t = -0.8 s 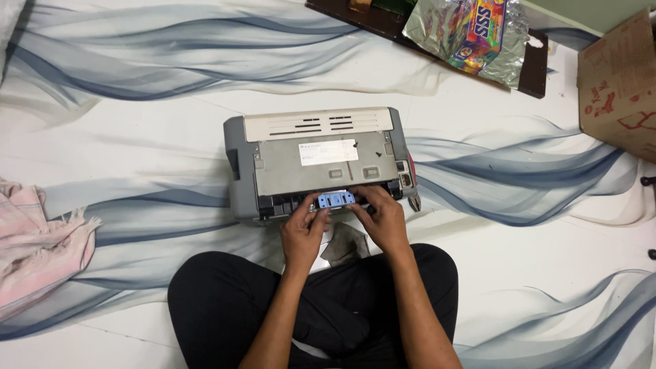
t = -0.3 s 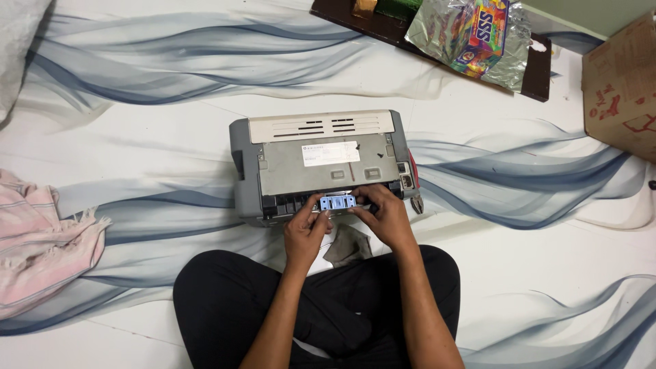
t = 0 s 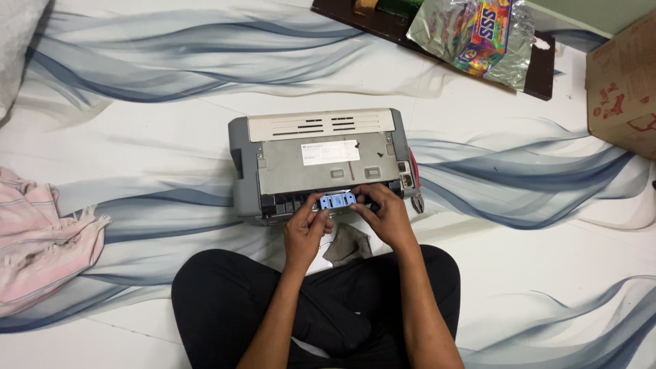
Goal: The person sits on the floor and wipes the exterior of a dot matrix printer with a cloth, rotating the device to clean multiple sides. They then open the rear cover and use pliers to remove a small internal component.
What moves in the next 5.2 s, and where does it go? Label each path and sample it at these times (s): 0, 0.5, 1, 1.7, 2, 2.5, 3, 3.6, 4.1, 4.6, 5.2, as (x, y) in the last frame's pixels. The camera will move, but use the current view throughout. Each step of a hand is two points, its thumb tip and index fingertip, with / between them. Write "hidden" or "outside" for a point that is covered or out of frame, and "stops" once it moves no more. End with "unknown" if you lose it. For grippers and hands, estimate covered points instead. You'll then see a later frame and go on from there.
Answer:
small blue printer separation pad: (337, 201) (336, 198) (336, 200) (335, 199) (336, 197) (336, 195) (335, 195) (333, 200) (327, 202) (329, 206) (326, 257)
thin metal tool with dark handle: hidden hidden hidden hidden hidden (374, 209) (366, 222) (384, 242) (381, 247) (378, 252) (367, 279)
left hand: (327, 211)/(322, 194) (324, 209)/(320, 192) (325, 209)/(319, 194) (320, 210)/(315, 195) (322, 211)/(318, 196) (321, 207)/(320, 195) (318, 203)/(321, 195) (320, 196)/(323, 208) (315, 193)/(317, 204) (317, 201)/(318, 212) (314, 263)/(320, 244)
right hand: (350, 208)/(355, 190) (350, 205)/(355, 189) (348, 205)/(354, 189) (352, 207)/(357, 188) (352, 205)/(360, 192) (355, 200)/(360, 190) (355, 191)/(361, 189) (346, 197)/(351, 200) (337, 194)/(346, 206) (345, 198)/(346, 210) (346, 272)/(345, 265)

